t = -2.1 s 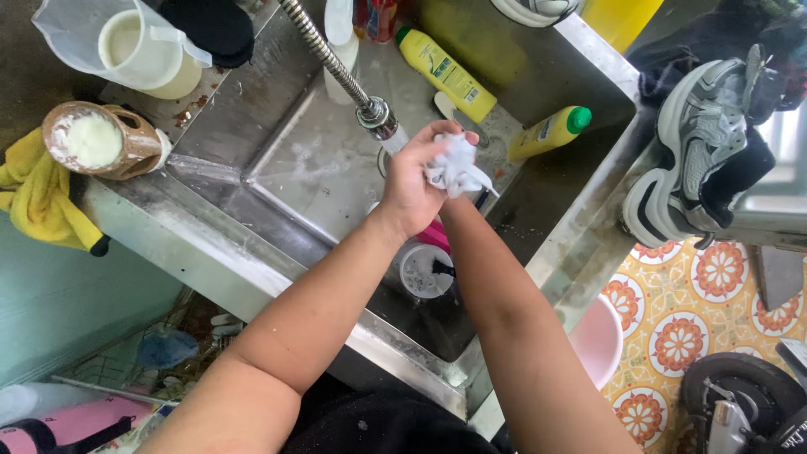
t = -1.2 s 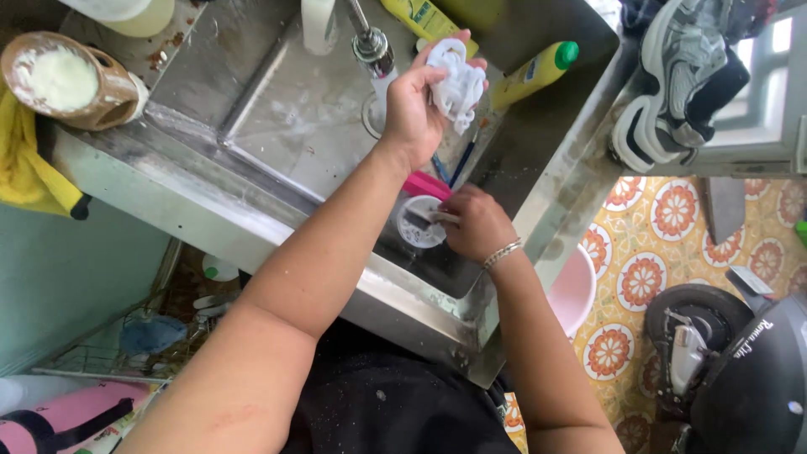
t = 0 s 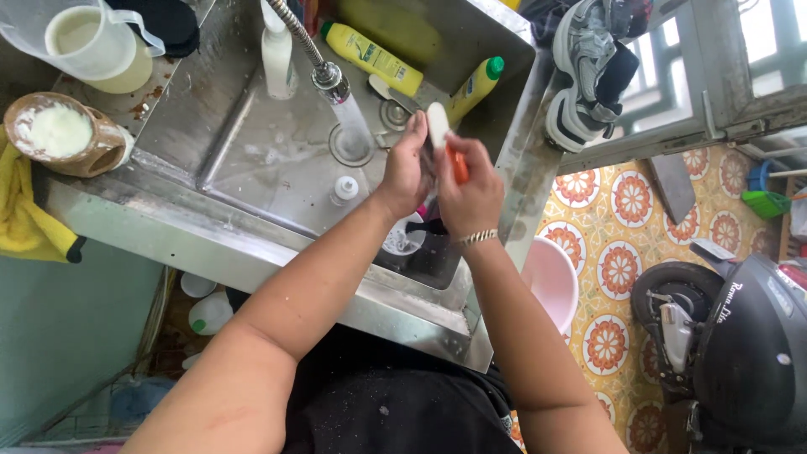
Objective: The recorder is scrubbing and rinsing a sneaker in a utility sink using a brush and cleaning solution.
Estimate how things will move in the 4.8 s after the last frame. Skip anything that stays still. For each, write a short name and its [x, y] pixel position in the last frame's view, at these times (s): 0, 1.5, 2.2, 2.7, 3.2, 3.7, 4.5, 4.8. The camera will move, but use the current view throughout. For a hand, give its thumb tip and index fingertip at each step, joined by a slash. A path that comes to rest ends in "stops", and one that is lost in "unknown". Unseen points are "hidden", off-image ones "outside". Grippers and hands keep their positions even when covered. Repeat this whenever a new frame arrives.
bunch of white shoelaces: [427, 161] [424, 169] [428, 158] [413, 141] [427, 160] [397, 135] [414, 146] [427, 164]
white brush with orange handle: [446, 141] [443, 143] [450, 140] [423, 175] [452, 149] [417, 166] [437, 133] [445, 123]
left hand: [415, 113]/[437, 117] [409, 119]/[430, 125] [408, 118]/[434, 119] [392, 110]/[401, 122] [408, 126]/[424, 123] [376, 110]/[385, 116] [392, 109]/[418, 114] [409, 119]/[448, 127]
right hand: [440, 150]/[449, 140] [436, 150]/[448, 145] [444, 148]/[454, 142] [417, 183]/[429, 173] [447, 156]/[456, 152] [412, 175]/[422, 170] [433, 142]/[443, 136] [442, 130]/[451, 124]

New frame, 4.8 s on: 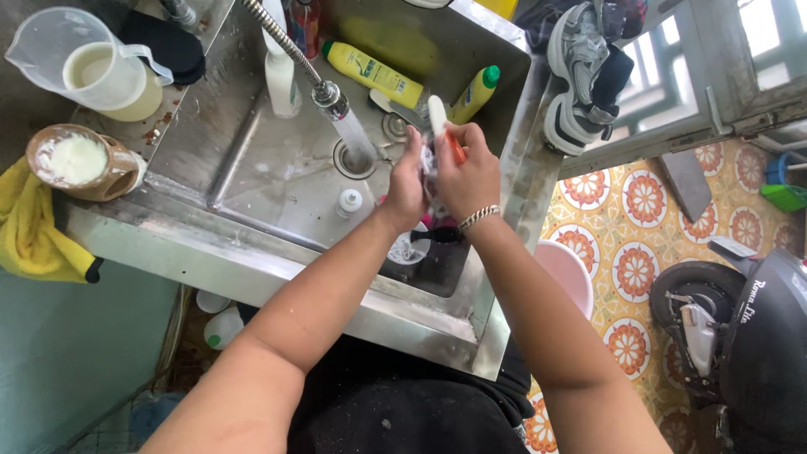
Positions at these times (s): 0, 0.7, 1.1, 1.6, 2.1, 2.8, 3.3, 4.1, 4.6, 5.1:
bunch of white shoelaces: [429, 170] [434, 181] [426, 165] [417, 152] [414, 140] [409, 151] [391, 133] [409, 152] [433, 125] [402, 124]
white brush with orange handle: [444, 130] [444, 139] [440, 143] [427, 174] [434, 159] [435, 144] [420, 174] hidden hidden hidden
left hand: [408, 128]/[447, 134] [410, 125]/[457, 137] [398, 123]/[451, 141] [385, 122]/[418, 137] [392, 116]/[422, 127] [386, 126]/[409, 124] [348, 97]/[373, 105] [370, 105]/[402, 139] [409, 121]/[383, 74] [373, 99]/[410, 88]
right hand: [441, 137]/[449, 131] [441, 148]/[451, 140] [437, 154]/[449, 147] [426, 185]/[438, 176] [431, 164]/[442, 158] [436, 150]/[442, 152] [424, 185]/[426, 183] [438, 144]/[402, 135] [442, 95]/[420, 79] [422, 119]/[410, 107]

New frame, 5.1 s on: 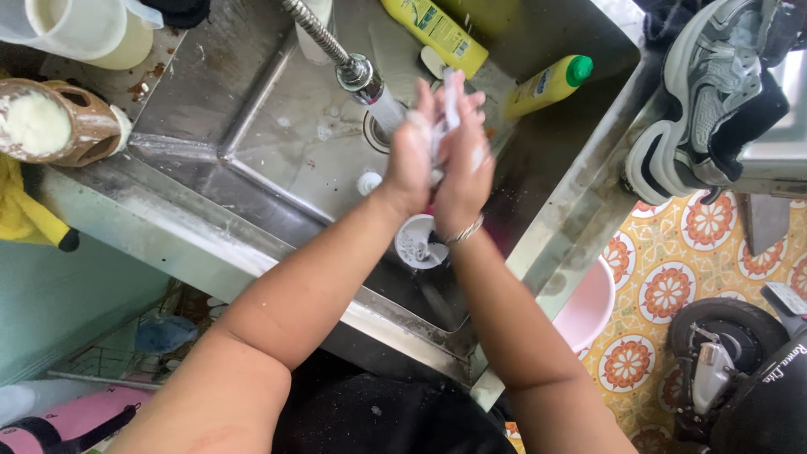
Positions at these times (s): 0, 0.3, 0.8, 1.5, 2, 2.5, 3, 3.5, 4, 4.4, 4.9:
bunch of white shoelaces: [443, 126] [445, 152] [432, 156] [405, 245] [437, 222] [485, 188] [444, 176] [433, 170] hidden hidden hidden
left hand: [413, 88]/[464, 77] [438, 122]/[470, 113] [425, 113]/[478, 106] [421, 101]/[452, 88] [421, 100]/[442, 91] [467, 146]/[498, 168] [440, 130]/[481, 130] [427, 119]/[471, 113] [431, 132]/[482, 122] [422, 126]/[484, 120] [430, 146]/[491, 141]
right hand: [469, 131]/[458, 104] [451, 122]/[464, 77] [440, 171]/[446, 117] [404, 258]/[410, 232] [413, 255]/[409, 243] [462, 181]/[464, 164] [439, 141]/[451, 91] [435, 153]/[445, 99] [405, 184]/[417, 131] [424, 179]/[424, 138] [382, 204]/[401, 148]

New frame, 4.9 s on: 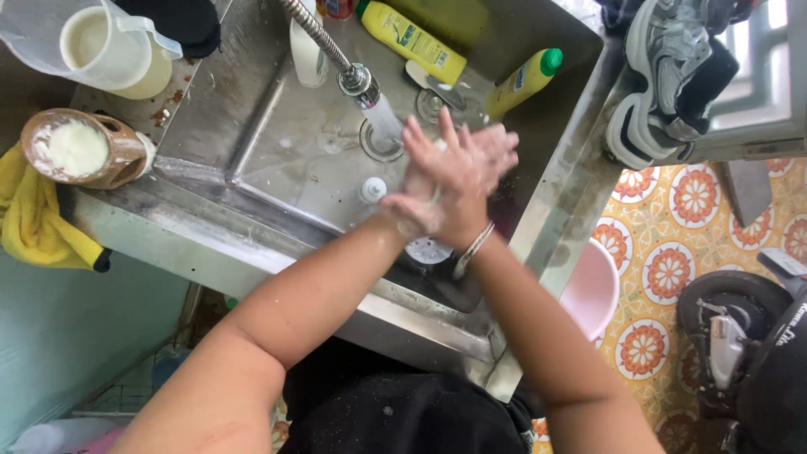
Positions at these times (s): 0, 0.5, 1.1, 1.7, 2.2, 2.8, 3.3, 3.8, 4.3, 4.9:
bunch of white shoelaces: hidden hidden hidden [435, 127] [396, 122] [400, 42] [414, 46] [380, 106] [389, 96] hidden
left hand: [434, 132]/[489, 120] [444, 141]/[485, 134] [429, 107]/[480, 102] [426, 103]/[431, 109] [380, 93]/[391, 111] [387, 11]/[401, 23] [411, 15]/[417, 29] [363, 61]/[374, 89] [372, 65]/[378, 82] [361, 94]/[352, 75]
right hand: [394, 190]/[407, 136] [445, 141]/[436, 103] [420, 156]/[426, 113] [351, 234]/[347, 218] [448, 120]/[447, 113] [420, 153]/[431, 149] [405, 148]/[406, 157] [434, 104]/[432, 116] [438, 85]/[434, 95] [371, 80]/[360, 86]

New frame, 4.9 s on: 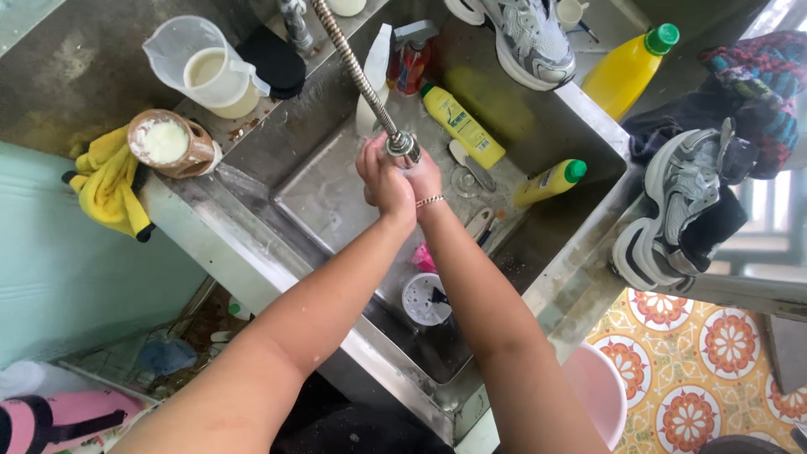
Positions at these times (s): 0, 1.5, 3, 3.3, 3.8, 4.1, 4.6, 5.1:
bunch of white shoelaces: hidden [457, 178] [382, 269] [366, 315] [370, 335] [384, 336] [392, 356] [388, 370]
pink scrub brush: [424, 259] [424, 259] hidden [425, 224] [412, 307] [449, 352] [429, 371] [413, 383]
left hand: [389, 151]/[387, 134] [396, 139]/[423, 124] [406, 284]/[394, 246] [371, 318]/[369, 290] [369, 333]/[378, 318] [385, 338]/[393, 325] [404, 359]/[419, 325] [413, 372]/[426, 349]
right hand: [403, 142]/[393, 144] [467, 188]/[466, 142] [424, 262]/[430, 252] [418, 231]/[439, 222] [414, 308]/[423, 283] [437, 348]/[464, 307] [421, 368]/[435, 343] [406, 385]/[418, 357]

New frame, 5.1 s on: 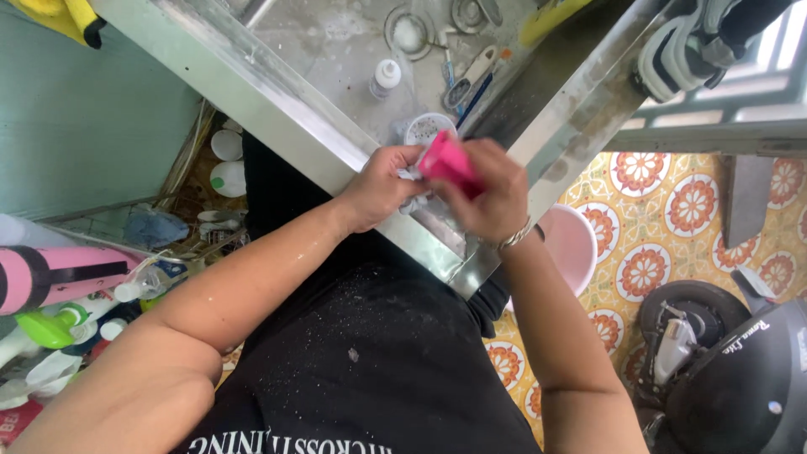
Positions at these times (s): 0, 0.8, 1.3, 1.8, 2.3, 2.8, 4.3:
bunch of white shoelaces: [412, 185] [410, 189] [407, 198] [409, 196] [432, 169] [439, 16] [550, 12]
pink scrub brush: [450, 164] [455, 162] [438, 179] [442, 175] [532, 115] [545, 171] [553, 167]
left hand: [438, 186]/[452, 163] [432, 191]/[450, 168] [427, 190]/[434, 157] [431, 196]/[438, 176] [431, 181]/[456, 136] [443, 22]/outside [536, 27]/outside
right hand: [437, 182]/[451, 148] [443, 184]/[450, 148] [425, 194]/[421, 153] [432, 192]/[431, 146] [513, 122]/[529, 104] [531, 176]/[554, 144] [547, 167]/[556, 151]

